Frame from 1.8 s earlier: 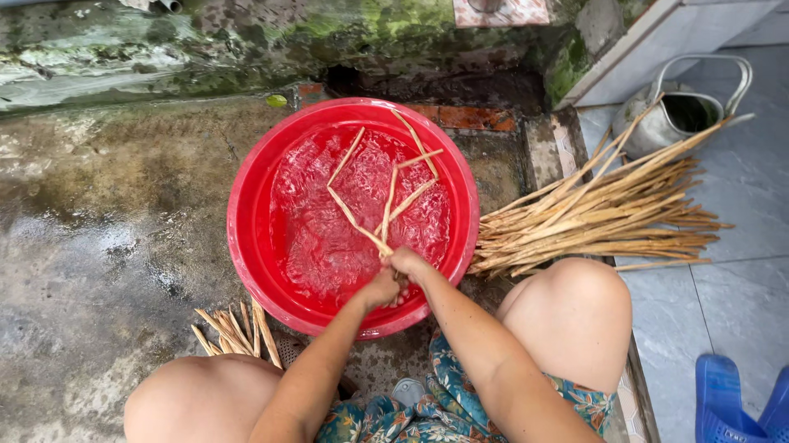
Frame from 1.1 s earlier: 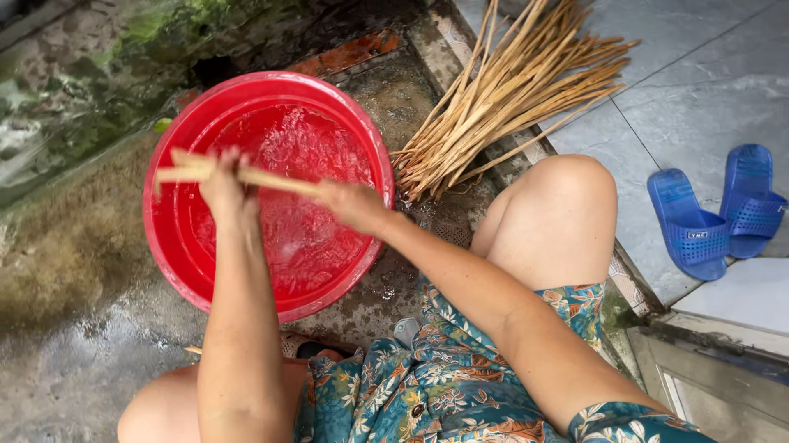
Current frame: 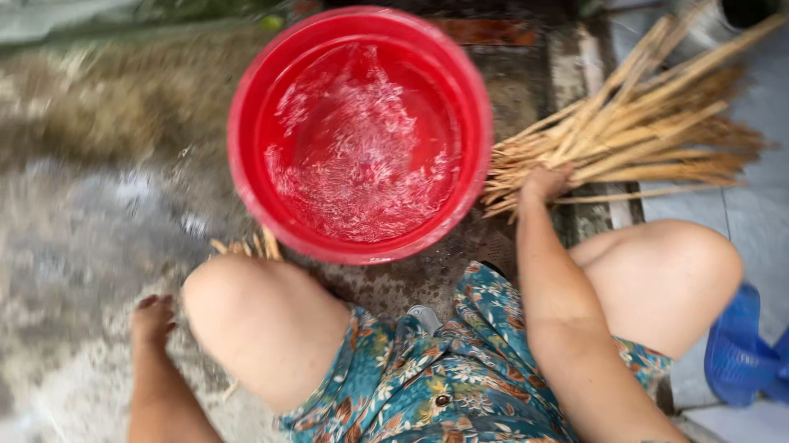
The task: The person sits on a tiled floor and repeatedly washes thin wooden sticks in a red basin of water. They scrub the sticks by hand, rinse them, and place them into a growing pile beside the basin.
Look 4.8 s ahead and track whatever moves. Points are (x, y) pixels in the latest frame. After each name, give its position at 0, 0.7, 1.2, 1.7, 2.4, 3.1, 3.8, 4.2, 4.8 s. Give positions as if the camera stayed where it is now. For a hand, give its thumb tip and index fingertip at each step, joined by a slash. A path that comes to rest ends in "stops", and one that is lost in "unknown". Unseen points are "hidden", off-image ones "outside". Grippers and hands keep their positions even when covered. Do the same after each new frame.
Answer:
bunch of thin tan sticks: hidden (291, 310) (214, 315) (118, 200) (306, 144) (349, 147) (291, 132) (389, 122) (420, 96)
left hand: (172, 289)/(157, 289) (307, 309)/(279, 319) (224, 309)/(222, 307) (210, 167)/(203, 153) (330, 192)/(320, 198) (369, 200)/(349, 213) (246, 78)/(265, 83) (390, 103)/(398, 110) (410, 136)/(404, 140)
right hand: (541, 157)/(580, 152) (510, 123)/(509, 105) (471, 123)/(468, 106) (449, 122)/(450, 104) (367, 192)/(378, 175) (390, 215)/(384, 201) (380, 198)/(384, 186) (384, 102)/(387, 80) (427, 60)/(411, 63)

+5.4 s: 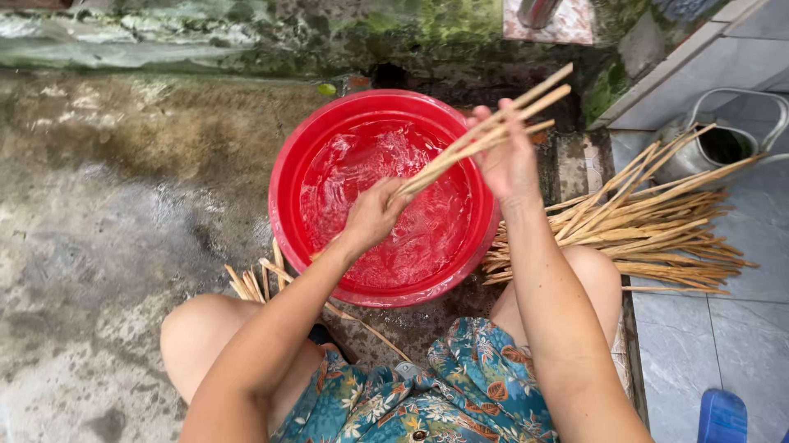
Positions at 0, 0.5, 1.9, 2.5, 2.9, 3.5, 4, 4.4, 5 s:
bunch of thin tan sticks: (432, 172) (431, 179) (383, 161) (416, 151) (461, 151) (474, 170) (453, 166) (405, 160) (416, 159)
left hand: (413, 198)/(415, 204) (415, 186)/(418, 193) (382, 181)/(387, 187) (405, 172)/(393, 146) (433, 221)/(435, 208) (428, 226)/(432, 220) (431, 225)/(435, 222) (407, 208)/(413, 226) (411, 224)/(415, 239)
right hand: (505, 120)/(492, 117) (449, 145)/(447, 153) (543, 138)/(549, 142) (414, 176)/(406, 183) (449, 159)/(445, 147) (508, 145)/(481, 145) (468, 149)/(451, 155) (405, 182)/(401, 171) (407, 179)/(399, 179)

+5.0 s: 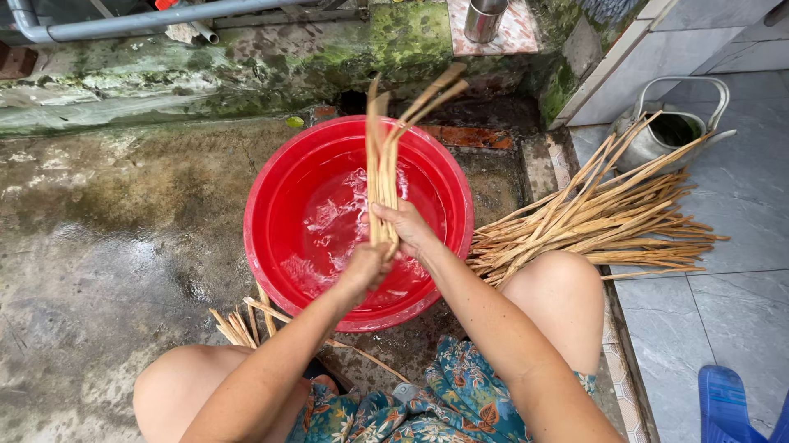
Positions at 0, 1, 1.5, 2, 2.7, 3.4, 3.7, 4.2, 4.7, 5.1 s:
bunch of thin tan sticks: (383, 178) (415, 211) (383, 206) (425, 218) (414, 212) (342, 202) (343, 195) (357, 208) (346, 224) (392, 244)
left hand: (387, 242)/(394, 256) (401, 270)/(405, 283) (338, 232)/(348, 235) (391, 280)/(394, 300) (385, 262)/(392, 287) (275, 233)/(276, 245) (320, 262)/(308, 261) (344, 278)/(338, 282) (374, 287)/(368, 289) (370, 301)/(366, 299)
right hand: (377, 199)/(369, 200) (409, 196)/(402, 199) (454, 171)/(437, 174) (441, 178)/(426, 180) (419, 186)/(410, 187) (432, 185)/(429, 191) (409, 236)/(433, 232) (409, 240)/(421, 246) (357, 251)/(354, 254) (392, 211)/(383, 213)

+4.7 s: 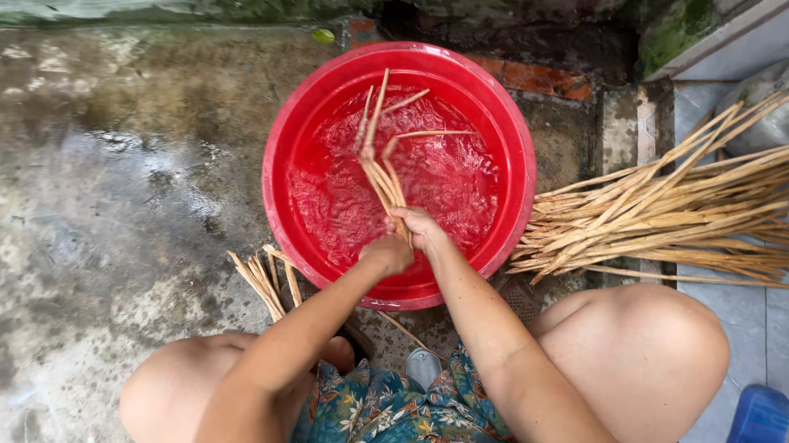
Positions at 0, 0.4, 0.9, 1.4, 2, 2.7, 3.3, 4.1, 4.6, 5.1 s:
bunch of thin tan sticks: (377, 172) (429, 209) (382, 148) (422, 210) (428, 213) (439, 222) (370, 195) (391, 174) (383, 158) (431, 202)
left hand: (402, 249)/(395, 248) (401, 284)/(396, 278) (374, 216)/(367, 234) (371, 253)/(367, 253) (378, 269)/(367, 273) (393, 282)/(374, 297) (386, 268)/(375, 277) (373, 238)/(368, 235) (399, 237)/(391, 231) (412, 266)/(390, 271)
right hand: (386, 205)/(383, 206) (431, 163)/(420, 164) (370, 170)/(356, 173) (484, 168)/(450, 167) (480, 174)/(461, 176) (446, 170)/(443, 173) (374, 196)/(366, 190) (391, 219)/(393, 214) (392, 212)/(418, 210) (432, 169)/(420, 174)

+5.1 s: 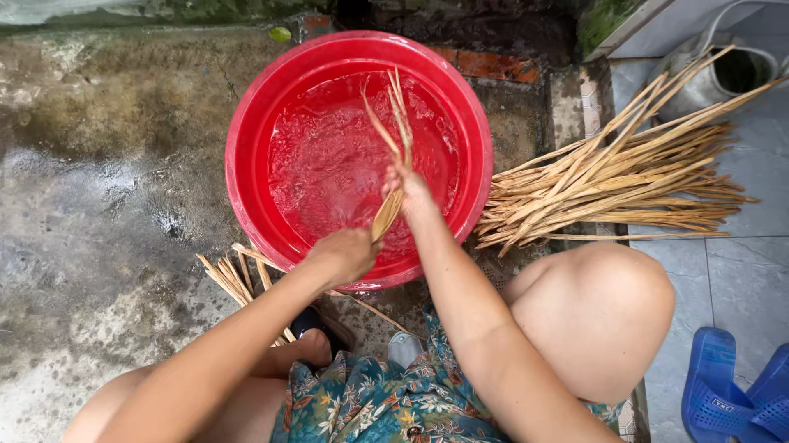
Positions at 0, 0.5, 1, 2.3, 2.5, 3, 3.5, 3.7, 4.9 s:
bunch of thin tan sticks: (397, 185) (316, 100) (449, 123) hidden hidden hidden hidden hidden hidden
bunch of thin tan sticks: hidden hidden hidden hidden hidden (240, 306) (221, 297) (249, 321) (66, 243)
left hand: (383, 245)/(362, 254) (277, 199)/(279, 214) (374, 238)/(360, 218) unknown
right hand: (395, 155)/(384, 161) (459, 89)/(411, 108) (434, 133)/(426, 124) (479, 165)/(514, 142) (475, 173)/(513, 144) (469, 173)/(514, 142) (481, 174)/(524, 142) (480, 174)/(524, 141) (374, 152)/(423, 99)

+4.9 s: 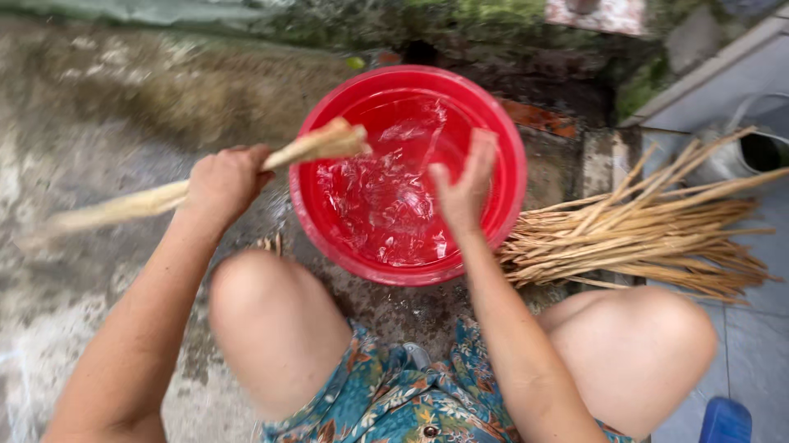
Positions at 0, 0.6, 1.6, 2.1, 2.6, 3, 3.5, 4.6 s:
bunch of thin tan sticks: (203, 187) (437, 138) (419, 159) (395, 155) (449, 113) (377, 141) (343, 113) (323, 133)
left hand: (269, 175)/(260, 167) (402, 210)/(406, 196) (407, 209)/(399, 216) (379, 92)/(386, 109) (423, 99)/(417, 130) (390, 92)/(397, 103) (267, 48)/(290, 51) (213, 43)/(229, 41)
right hand: (432, 170)/(479, 136) (443, 203)/(441, 199) (381, 235)/(376, 232) (413, 190)/(416, 199) (448, 166)/(438, 170) (392, 165)/(384, 184) (435, 208)/(419, 203) (429, 199)/(420, 203)

